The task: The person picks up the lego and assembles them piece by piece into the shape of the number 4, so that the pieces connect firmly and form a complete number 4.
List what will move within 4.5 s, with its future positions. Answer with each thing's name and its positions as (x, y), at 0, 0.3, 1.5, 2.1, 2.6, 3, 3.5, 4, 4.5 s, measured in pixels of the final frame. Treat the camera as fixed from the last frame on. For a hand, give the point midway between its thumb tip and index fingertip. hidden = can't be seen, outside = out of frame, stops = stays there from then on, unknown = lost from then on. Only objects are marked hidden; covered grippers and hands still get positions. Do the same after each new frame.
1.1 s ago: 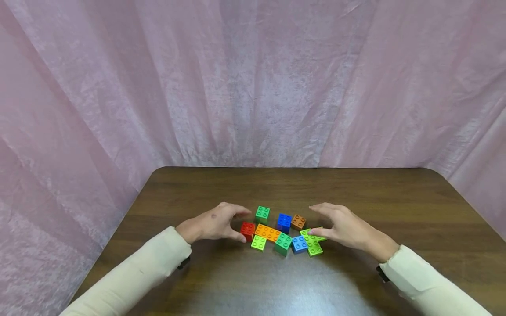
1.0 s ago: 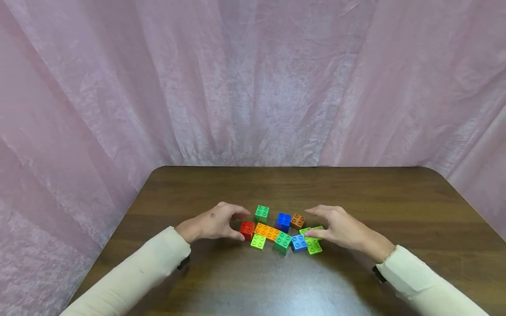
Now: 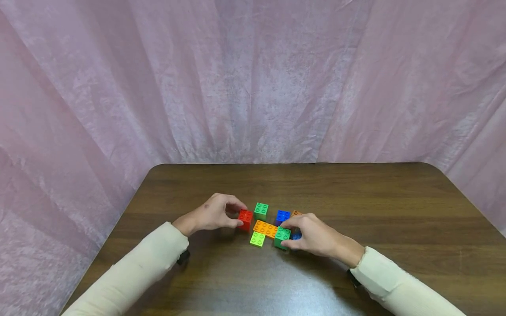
red square brick: (245, 219) (246, 205) (265, 193) (272, 198) (276, 198) (276, 198) (277, 199) (278, 201) (288, 205)
green square brick: (282, 237) (288, 224) (295, 192) (293, 191) (291, 191) (287, 193) (286, 193) (286, 193) (290, 194)
left hand: (243, 217) (244, 202) (263, 190) (269, 195) (274, 197) (275, 198) (275, 199) (274, 197) (259, 211)
right hand: (278, 236) (284, 221) (295, 190) (293, 188) (290, 189) (288, 191) stops

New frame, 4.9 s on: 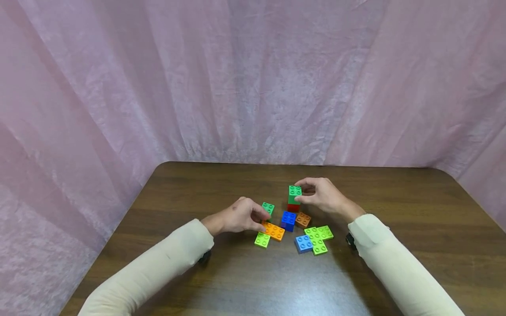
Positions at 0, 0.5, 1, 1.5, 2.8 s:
long orange plate: (273, 231) (272, 231) (272, 231) (269, 223) (285, 189)
left hand: (265, 225) (263, 227) (263, 229) (260, 221) (275, 188)

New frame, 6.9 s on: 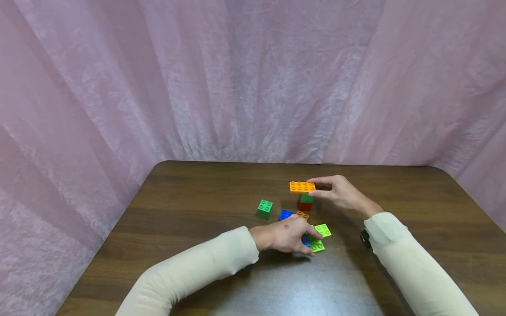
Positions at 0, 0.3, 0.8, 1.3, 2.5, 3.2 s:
long lime green plate: (315, 243) (307, 243) (303, 242) (306, 240) (307, 232) (290, 194)
light blue square brick: (306, 241) (298, 240) (294, 238) hidden (283, 241) (283, 241)
left hand: (315, 247) (309, 247) (303, 245) (303, 244) (299, 233) (282, 197)

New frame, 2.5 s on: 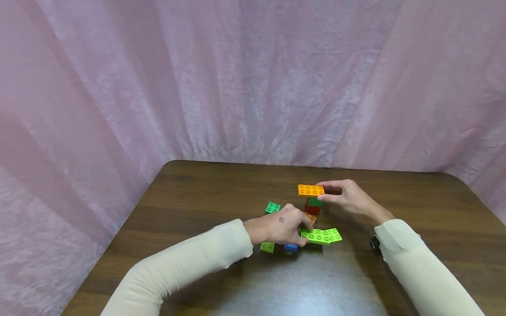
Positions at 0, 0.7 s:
long lime green plate: (315, 236) (299, 197)
left hand: (307, 237) (290, 200)

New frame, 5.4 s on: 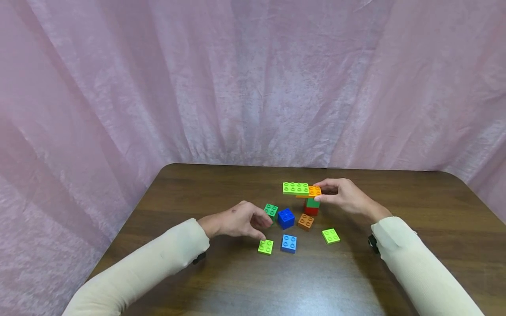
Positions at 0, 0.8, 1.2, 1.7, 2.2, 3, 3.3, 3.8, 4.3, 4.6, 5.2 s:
small lime green square plate: (266, 247) (266, 247) (268, 225) (272, 203) (276, 194) (285, 194) (285, 196) (282, 195) stops
left hand: (266, 232) (267, 247) (268, 227) (271, 204) (275, 192) (286, 188) (287, 188) (283, 187) (281, 188) (282, 191) (284, 186)

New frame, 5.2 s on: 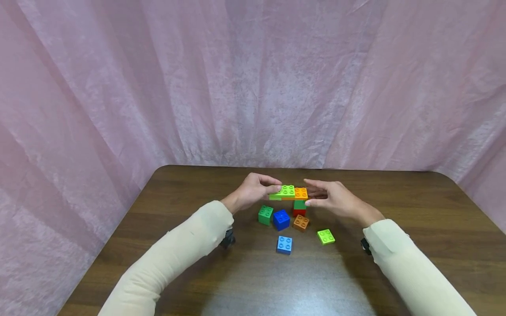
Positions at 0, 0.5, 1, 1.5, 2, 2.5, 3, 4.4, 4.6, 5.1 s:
small lime green square plate: (326, 236) (325, 236) (320, 230) (314, 211) (310, 197) (302, 189) (299, 188) stops
left hand: (279, 187) (280, 187) (279, 185) (278, 185) (277, 185) (278, 185) (278, 185) (271, 188) stops
right hand: (302, 193) (320, 237) (317, 232) (311, 215) (307, 200) (299, 193) (296, 192) (297, 192) (300, 190) (293, 212)

